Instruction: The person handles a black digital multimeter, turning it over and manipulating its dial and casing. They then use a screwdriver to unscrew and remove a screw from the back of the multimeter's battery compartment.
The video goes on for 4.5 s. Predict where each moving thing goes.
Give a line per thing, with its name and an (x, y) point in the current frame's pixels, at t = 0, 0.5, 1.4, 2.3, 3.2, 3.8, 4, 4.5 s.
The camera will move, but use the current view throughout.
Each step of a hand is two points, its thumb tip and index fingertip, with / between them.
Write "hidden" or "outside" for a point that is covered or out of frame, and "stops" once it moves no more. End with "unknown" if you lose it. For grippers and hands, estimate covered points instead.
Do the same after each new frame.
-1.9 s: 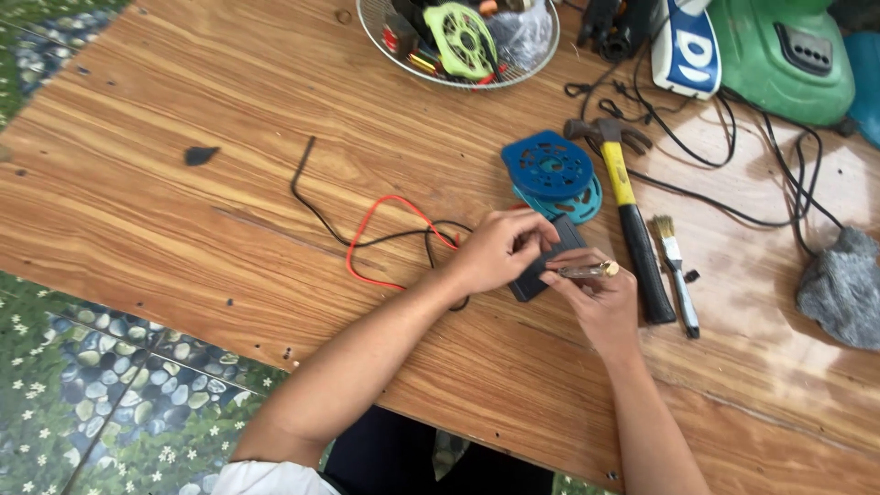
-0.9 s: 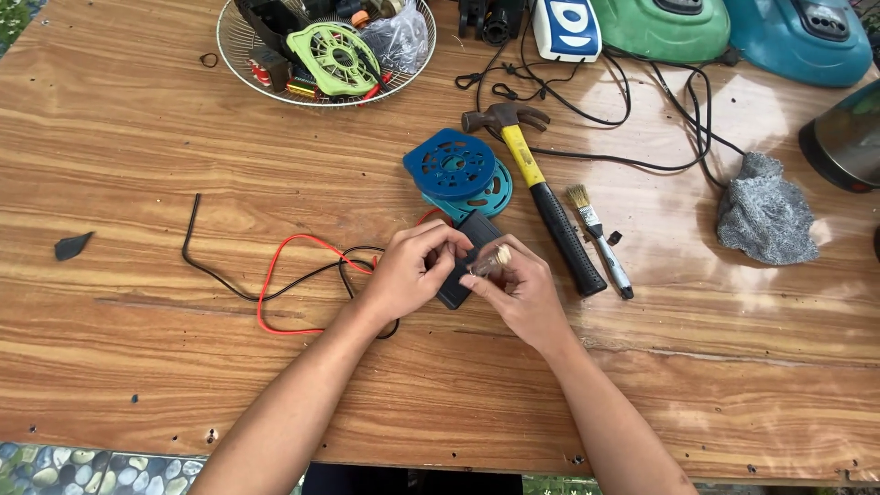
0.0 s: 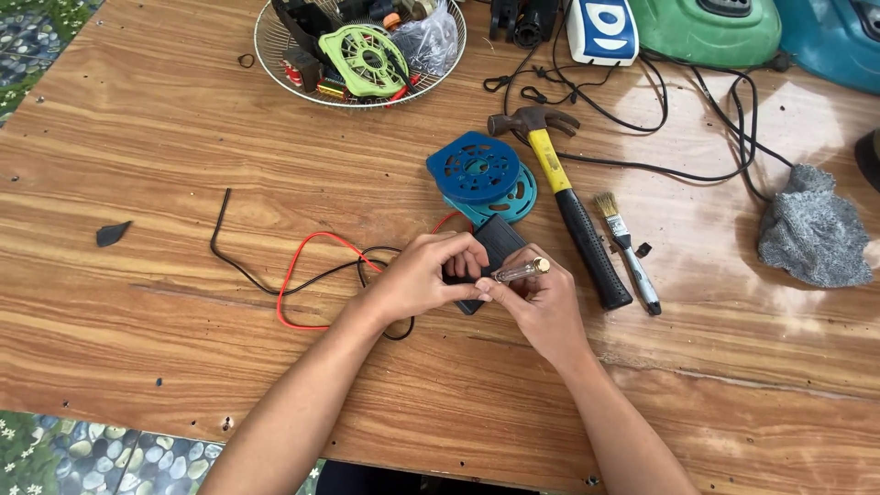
clear-handled screwdriver with brass cap: (516, 272) (511, 264) (503, 285) (509, 276) (504, 280) (506, 279) (508, 270) (505, 261)
left hand: (485, 293)/(484, 268) (480, 291)/(484, 275) (482, 296)/(485, 288) (484, 290)/(486, 279) (486, 289)/(486, 283) (482, 282)/(487, 279) stops
right hand: (479, 283)/(495, 280) (488, 278)/(489, 263) (488, 288)/(477, 267) (487, 284)/(495, 264) (484, 286)/(500, 273) (505, 277)/(485, 266) (502, 276)/(485, 264) (493, 273)/(485, 257)

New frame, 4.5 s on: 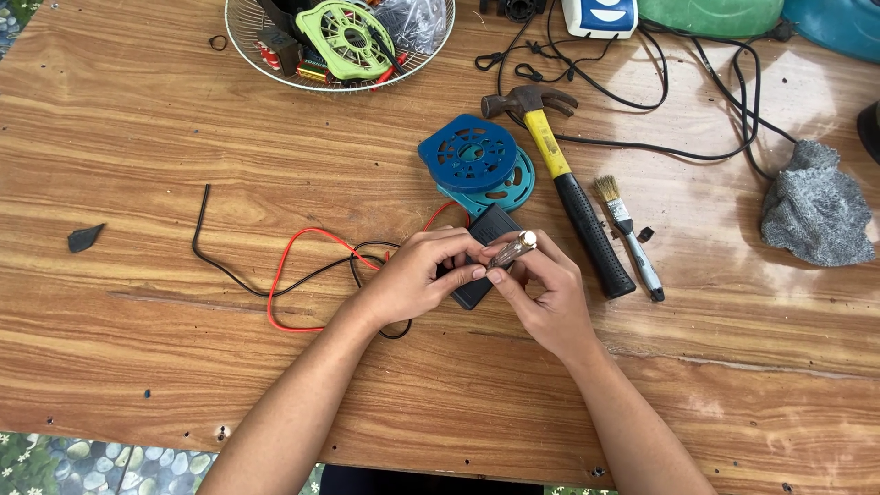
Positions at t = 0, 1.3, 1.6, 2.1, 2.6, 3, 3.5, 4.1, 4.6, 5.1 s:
clear-handled screwdriver with brass cap: (506, 256) (518, 251) (530, 242) (521, 253) (526, 256) (539, 251) (522, 262) (497, 276) (520, 257) (514, 245)
left hand: (485, 272)/(489, 269) (454, 241)/(484, 240) stops
right hand: (493, 268)/(485, 252) (505, 265)/(497, 251) (514, 259)/(504, 247) (508, 266)/(497, 254) (506, 268)/(493, 257) (523, 261)/(512, 256) (501, 274)/(490, 263) (484, 297)/(475, 289) (500, 266)/(488, 257) (497, 261)/(489, 251)

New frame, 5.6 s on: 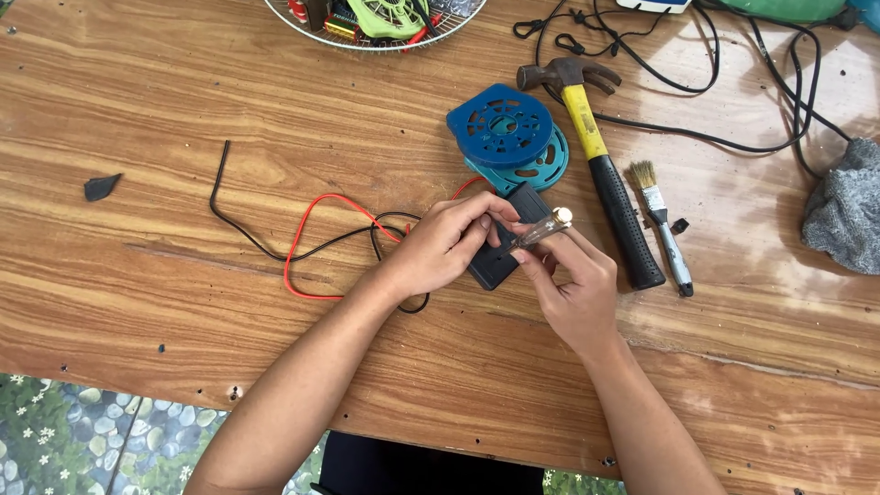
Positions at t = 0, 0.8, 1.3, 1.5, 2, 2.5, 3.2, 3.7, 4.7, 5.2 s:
clear-handled screwdriver with brass cap: (536, 232) (543, 239) (523, 269) (524, 260) (534, 230) (540, 246) (531, 233) (527, 233) (537, 233) (536, 240)
left hand: (482, 216)/(514, 221) (489, 230)/(516, 224) (488, 227)/(515, 220) (487, 219)/(515, 219) (492, 228)/(515, 223) (494, 230)/(516, 227) (492, 235)/(518, 230) (517, 262)/(518, 239) (516, 254)/(526, 242) (511, 259)/(524, 241)
right hand: (517, 246)/(513, 232) (504, 255)/(511, 265) (501, 270)/(493, 271) (507, 269)/(491, 256) (506, 261)/(521, 248) (506, 257)/(514, 256) (510, 253)/(505, 248) (504, 256)/(509, 260) (528, 254)/(516, 235) (526, 259)/(511, 243)

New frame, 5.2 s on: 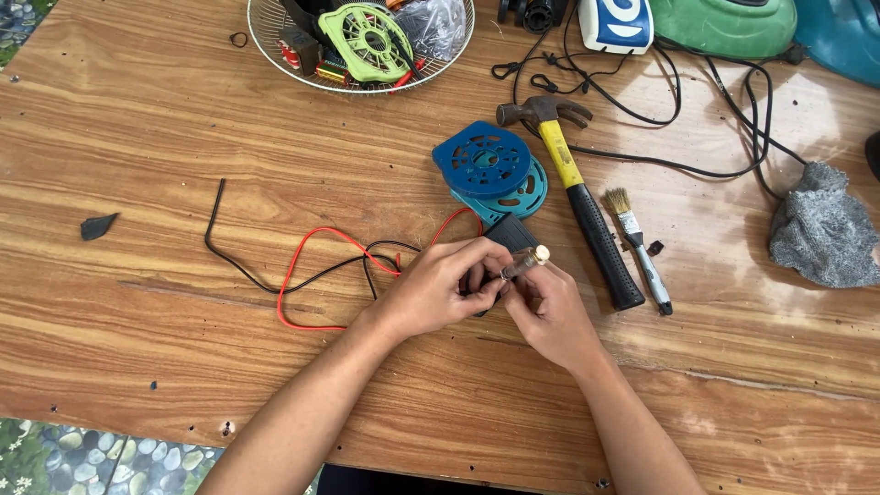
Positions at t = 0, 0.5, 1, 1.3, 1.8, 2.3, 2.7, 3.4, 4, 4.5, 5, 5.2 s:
clear-handled screwdriver with brass cap: (520, 267) (521, 277) (512, 274) (515, 271) (513, 261) (516, 264) (535, 276) (515, 272) (522, 286) (518, 262) (510, 265) (526, 275)
left hand: (496, 285)/(507, 268) (495, 289)/(507, 271) (495, 291)/(500, 283) (500, 287)/(510, 281) (504, 282)/(511, 272) (499, 284)/(502, 276) (504, 296)/(504, 277) (502, 292)/(491, 277) (495, 294)/(491, 281) (498, 332)/(502, 213) (500, 337)/(506, 216) (502, 329)/(506, 217)
right hand: (511, 285)/(496, 270) (510, 288)/(499, 281) (509, 290)/(495, 280) (508, 292)/(496, 286) (511, 297)/(494, 262) (505, 288)/(505, 251) (500, 283)/(517, 267) (501, 287)/(496, 277) (493, 287)/(503, 277) (496, 284)/(494, 275) (487, 282)/(484, 274) (481, 284)/(494, 283)

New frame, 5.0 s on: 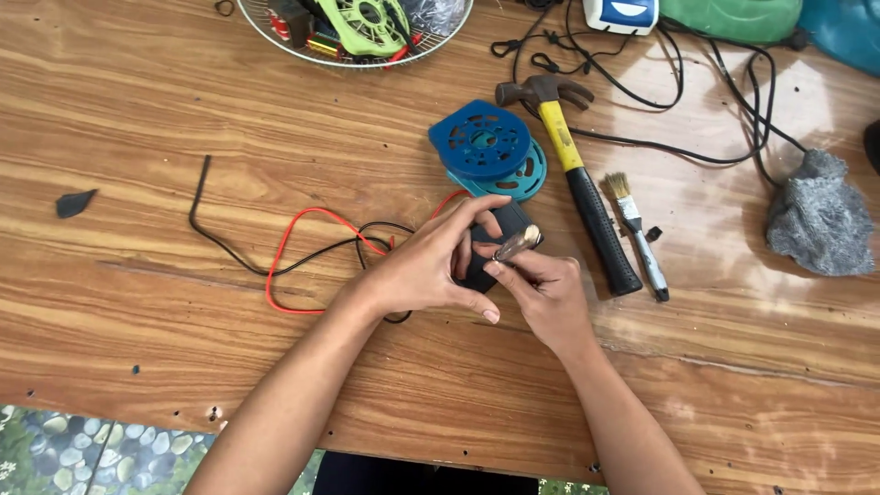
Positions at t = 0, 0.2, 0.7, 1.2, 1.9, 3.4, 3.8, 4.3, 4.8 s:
clear-handled screwdriver with brass cap: (510, 247) (527, 258) (513, 272) (515, 261) (537, 261) (521, 283) (516, 256) (518, 282) (523, 257)
left hand: (499, 322)/(507, 197) (501, 314)/(507, 197) (469, 232)/(507, 202) (475, 236)/(510, 211) (474, 230)/(501, 232) (471, 226)/(498, 230) stops

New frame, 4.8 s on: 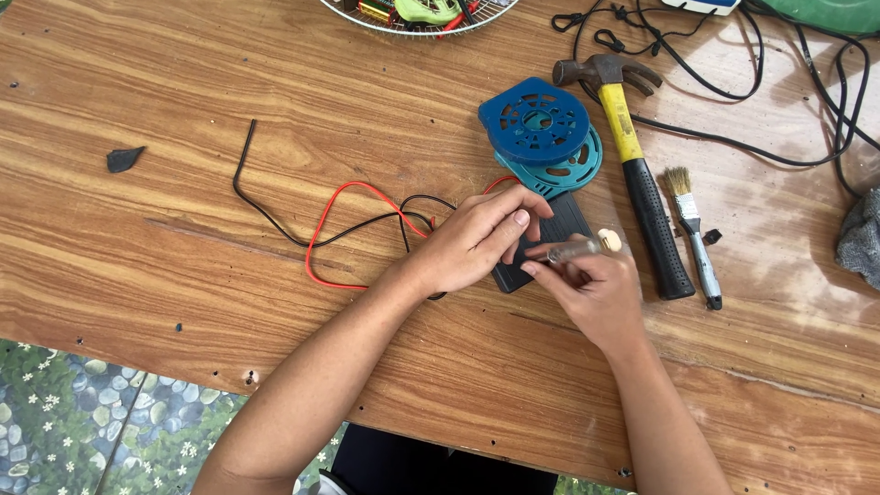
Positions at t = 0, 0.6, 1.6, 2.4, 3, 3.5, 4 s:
black digital multimeter: (538, 241) (537, 241) (541, 239) (558, 222) stops
clear-handled screwdriver with brass cap: (572, 250) (572, 279) (581, 257) (583, 260) (604, 230) (561, 245) (593, 251)
left hand: (519, 211)/(548, 218) (519, 210)/(548, 217) (523, 307)/(530, 206) (523, 286)/(540, 190) (531, 288)/(541, 194) stops
right hand: (528, 268)/(528, 254) (525, 274)/(529, 272) (531, 269)/(538, 269) (543, 254)/(553, 265) (557, 251)/(561, 249) (548, 254)/(547, 247) (553, 258)/(553, 253)

